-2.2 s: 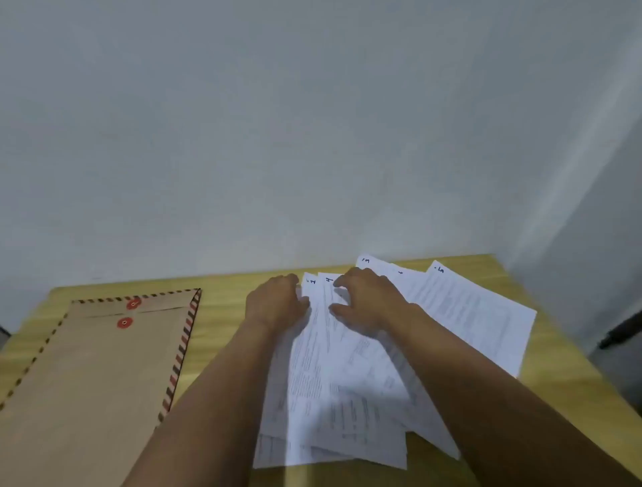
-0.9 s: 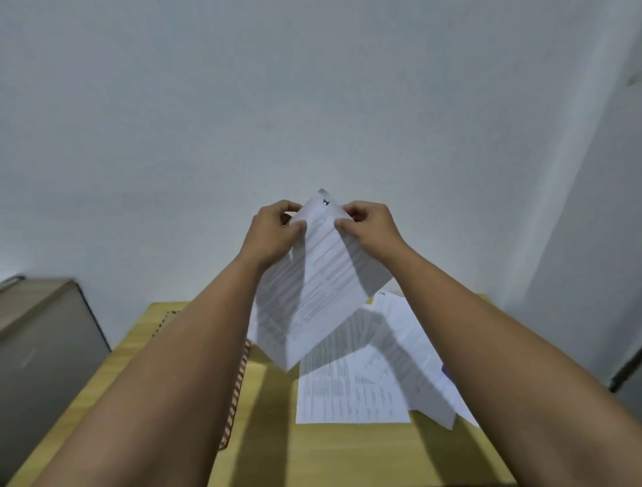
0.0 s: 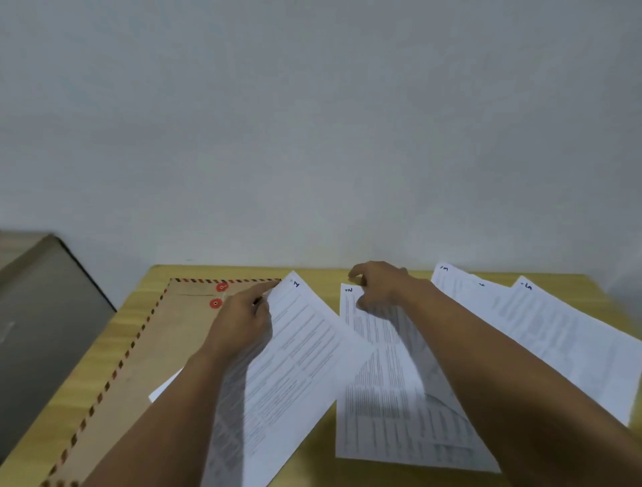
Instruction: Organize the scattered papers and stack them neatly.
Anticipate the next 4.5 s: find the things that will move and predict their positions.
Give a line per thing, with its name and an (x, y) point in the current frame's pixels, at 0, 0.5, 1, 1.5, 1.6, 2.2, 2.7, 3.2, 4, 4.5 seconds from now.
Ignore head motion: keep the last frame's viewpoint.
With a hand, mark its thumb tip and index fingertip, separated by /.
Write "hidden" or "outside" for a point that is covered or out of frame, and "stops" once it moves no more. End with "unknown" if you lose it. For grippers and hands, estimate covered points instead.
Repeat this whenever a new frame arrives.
printed sheet numbered 1: (273, 382) (272, 372) (298, 342) (355, 350) (361, 356) (363, 382) (356, 363) stops
printed sheet numbered 2: (399, 382) (393, 365) (433, 305) hidden hidden hidden hidden hidden hidden hidden
printed sheet numbered 3: (471, 326) (471, 326) hidden hidden hidden hidden (473, 343) (472, 349) (476, 354) (473, 354)
left hand: (260, 305)/(280, 284) (261, 293)/(280, 283) (280, 241)/(299, 220) (342, 234)/(355, 241) (348, 235)/(359, 246) (356, 288)/(374, 274) (349, 303)/(374, 288) stops
right hand: (362, 307)/(351, 280) (360, 267)/(366, 275) (375, 185)/(369, 192) (413, 204)/(395, 210) (413, 227)/(403, 221) (410, 297)/(403, 282) (463, 280)/(455, 270) (436, 286)/(456, 275) (433, 302)/(457, 280) (433, 298)/(453, 277)

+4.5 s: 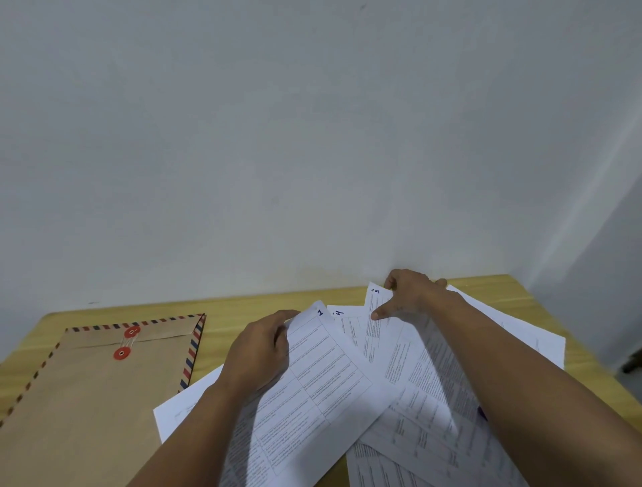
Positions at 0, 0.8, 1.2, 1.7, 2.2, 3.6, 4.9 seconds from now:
printed sheet numbered 1: (288, 404) (290, 402) (283, 400) (271, 399) (268, 395) (271, 427) (255, 431)
printed sheet numbered 3: (411, 372) (412, 368) (419, 362) (458, 343) (417, 273) hidden hidden
printed sheet numbered 4: (379, 417) (379, 417) (379, 417) (379, 417) (379, 417) (379, 417) (376, 396)
left hand: (279, 333)/(303, 316) (281, 333)/(306, 315) (280, 322)/(297, 316) (266, 286)/(277, 288) (231, 259)/(251, 273) (229, 305)/(257, 253) (236, 357)/(264, 321)
right hand: (368, 316)/(388, 291) (374, 308)/(388, 297) (394, 269)/(393, 279) (424, 170)/(415, 182) (376, 139)/(368, 144) (331, 275)/(320, 260) (317, 322)/(296, 299)

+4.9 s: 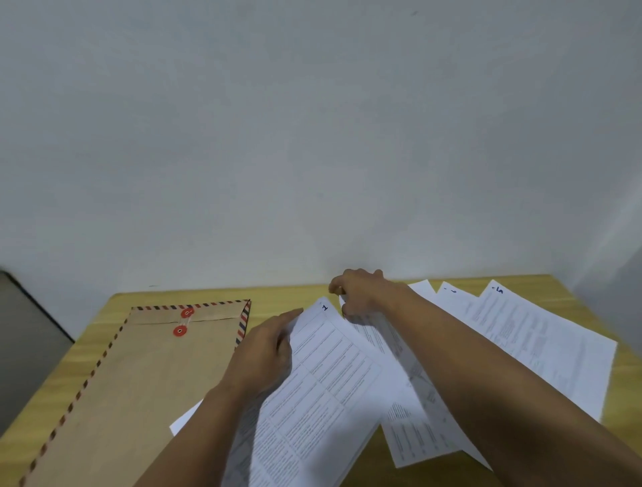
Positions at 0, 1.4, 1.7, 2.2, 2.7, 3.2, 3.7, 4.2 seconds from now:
printed sheet numbered 1: (301, 407) (332, 383) (344, 397) (336, 383) (340, 389) (343, 392) (343, 386) (344, 384)
printed sheet numbered 4: (411, 387) (455, 363) hidden hidden hidden hidden hidden hidden
printed sheet numbered 5: (512, 362) (512, 362) (512, 362) (512, 362) (501, 381) (502, 388) (502, 388) (512, 376)
left hand: (282, 339)/(309, 307) (315, 259)/(323, 260) (313, 264)/(327, 281) (329, 290)/(335, 270) (332, 313)/(341, 305) (333, 318)/(346, 312) (335, 315)/(348, 310) (337, 309)/(350, 305)
right hand: (354, 313)/(333, 291) (398, 206)/(382, 215) (383, 231)/(377, 228) (386, 297)/(379, 277) (485, 325)/(495, 299) (482, 322)/(509, 305) (492, 324)/(510, 303) (520, 265)/(523, 276)

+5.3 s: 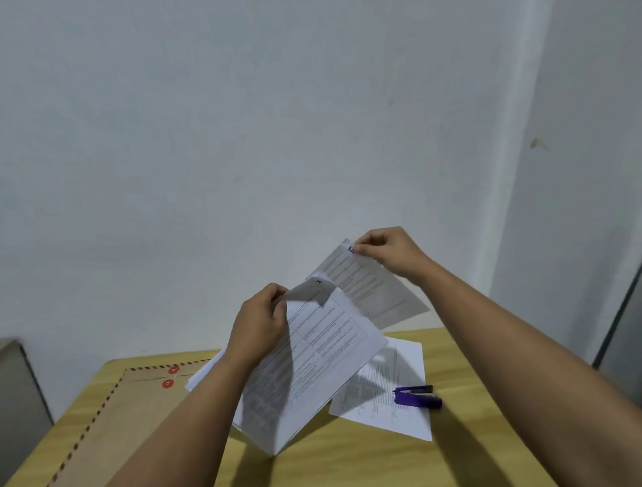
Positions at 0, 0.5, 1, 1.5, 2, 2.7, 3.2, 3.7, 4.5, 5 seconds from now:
printed sheet numbered 1: (296, 362) (292, 358) (302, 352) (301, 385) (302, 402) (296, 402) (297, 408) (298, 404) (286, 362) (292, 350)
printed sheet numbered 5: (361, 291) (317, 284) hidden hidden hidden hidden hidden hidden hidden hidden
printed sheet with small corner number: (383, 387) (383, 387) (383, 387) (395, 410) (403, 422) (403, 422) (408, 426) (404, 412) (373, 308) (339, 288)
left hand: (280, 302)/(290, 300) (273, 293)/(281, 292) (279, 296)/(279, 285) (286, 340)/(296, 338) (287, 355)/(298, 352) (282, 354)/(293, 352) (283, 358)/(295, 357) (284, 353)/(296, 352) (272, 302)/(285, 303) (273, 287)/(279, 289)
right hand: (355, 249)/(354, 252) (319, 271)/(315, 276) (328, 285)/(325, 278) (368, 336)/(368, 328) (362, 347)/(370, 335) (359, 361)/(364, 341) (355, 354)/(361, 341) (368, 321)/(366, 328) (361, 247)/(357, 248) (325, 264)/(322, 267)

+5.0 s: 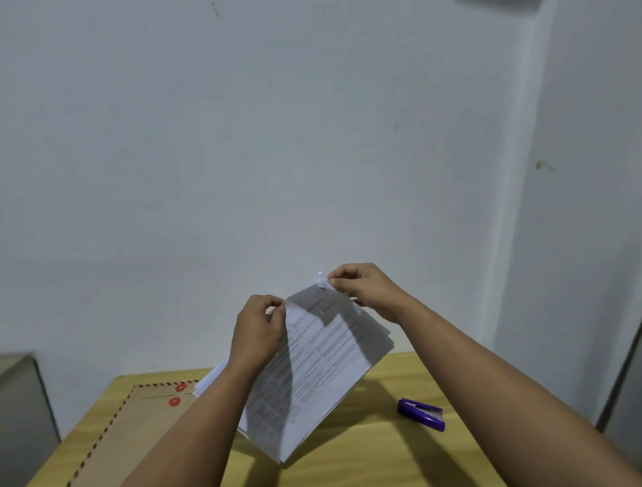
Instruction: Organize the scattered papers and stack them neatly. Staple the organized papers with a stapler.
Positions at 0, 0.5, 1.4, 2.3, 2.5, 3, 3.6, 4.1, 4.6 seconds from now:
printed sheet numbered 1: (299, 370) (302, 367) (331, 339) (325, 373) (315, 385) (319, 404) (325, 459) (315, 480) (316, 486)
purple stapler: (421, 414) (421, 414) (421, 414) (421, 414) (421, 414) (421, 414) (421, 413) (421, 412) (393, 383)
left hand: (281, 305)/(287, 307) (278, 302)/(288, 306) (287, 322)/(291, 328) (283, 301)/(286, 322) (289, 299)/(283, 321) (309, 313)/(303, 331) (329, 379)/(339, 384) (319, 420)/(330, 420) (318, 431)/(336, 404)
right hand: (332, 283)/(329, 286) (328, 296)/(328, 290) (363, 324)/(361, 314) (367, 333)/(363, 324) (365, 314)/(362, 315) (351, 319)/(350, 328) (354, 365)/(354, 378) (400, 413)/(401, 392) (389, 386)/(396, 383)

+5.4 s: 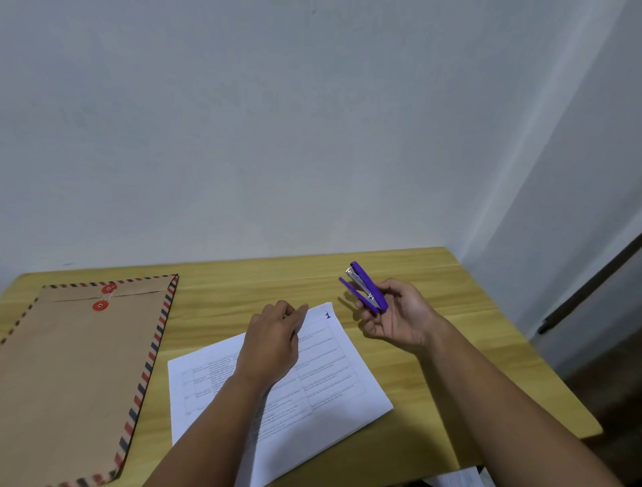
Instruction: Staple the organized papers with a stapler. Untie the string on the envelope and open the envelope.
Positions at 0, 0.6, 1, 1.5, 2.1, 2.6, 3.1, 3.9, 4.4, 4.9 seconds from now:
printed sheet numbered 1: (279, 392) (279, 391) (280, 393) (280, 392) (281, 393) (283, 395) (310, 387) (300, 388) stops
purple stapler: (365, 288) (373, 293) (371, 302) (349, 313) (346, 313) (346, 317) (417, 308) (447, 322) stops
brown string-tie envelope with striped border: (75, 374) (75, 374) (75, 374) (75, 374) (75, 374) (75, 374) (75, 374) (75, 374) (127, 388) (157, 405)
left hand: (284, 339)/(305, 309) (287, 338)/(305, 307) (288, 335)/(304, 308) (291, 333)/(306, 310) (293, 334)/(309, 312) (295, 332)/(310, 311) (326, 331)/(346, 321) (129, 316)/(127, 297) (119, 352)/(97, 327) (104, 351)/(103, 337)
right hand: (371, 289)/(349, 298) (364, 302)/(357, 294) (361, 279)/(354, 303) (335, 328)/(336, 315) (331, 326)/(337, 318) (333, 331)/(340, 320) (402, 322)/(415, 310) (264, 295)/(273, 285) (122, 330)/(136, 305) (131, 351)/(155, 321)

